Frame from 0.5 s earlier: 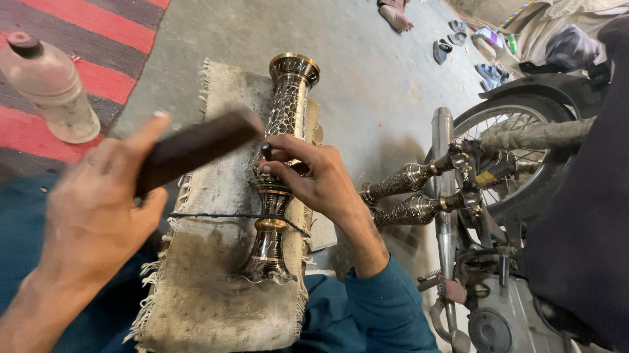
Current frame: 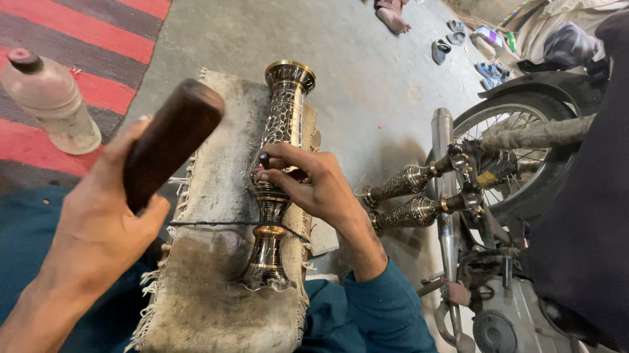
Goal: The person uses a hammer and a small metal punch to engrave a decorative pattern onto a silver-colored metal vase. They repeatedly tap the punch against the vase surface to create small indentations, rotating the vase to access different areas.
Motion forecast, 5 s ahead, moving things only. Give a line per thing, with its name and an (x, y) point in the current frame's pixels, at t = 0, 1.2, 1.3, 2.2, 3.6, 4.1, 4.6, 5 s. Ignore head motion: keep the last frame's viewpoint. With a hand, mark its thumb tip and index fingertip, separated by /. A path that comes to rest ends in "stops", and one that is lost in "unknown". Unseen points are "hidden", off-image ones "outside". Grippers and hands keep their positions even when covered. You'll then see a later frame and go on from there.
dark wooden mallet stick: (162, 149) (196, 156) (197, 165) (219, 167) (239, 164) (248, 163) (257, 162) (262, 161)
small metal punch: (263, 162) (277, 162) hidden hidden hidden hidden hidden hidden
left hand: (161, 197)/(155, 122) (176, 198)/(184, 127) (175, 197)/(184, 126) (184, 188)/(210, 127) (197, 180)/(236, 127) (210, 178)/(246, 124) (217, 177)/(262, 122) (222, 175)/(265, 123)
right hand: (267, 173)/(260, 149) (280, 174)/(274, 149) (280, 175)/(275, 149) (290, 177)/(287, 154) (297, 181)/(294, 162) (302, 181)/(300, 160) (303, 182)/(302, 165) (308, 183)/(307, 164)

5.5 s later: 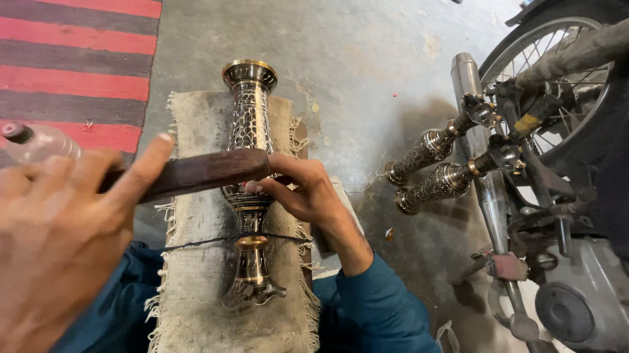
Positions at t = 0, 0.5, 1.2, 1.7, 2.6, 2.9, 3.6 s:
dark wooden mallet stick: (179, 176) (189, 170) (203, 164) (208, 161) (223, 156) (239, 159) (246, 152)
left hand: (137, 194)/(156, 136) (148, 190)/(170, 134) (156, 186)/(191, 130) (158, 178)/(202, 123) (174, 172)/(227, 116) (185, 169)/(239, 117) (193, 157)/(246, 118)
right hand: (257, 185)/(250, 167) (261, 186)/(257, 169) (271, 182)/(266, 170) (274, 184)/(271, 172) (279, 184)/(276, 172) (282, 184)/(278, 174) (285, 185)/(283, 178)

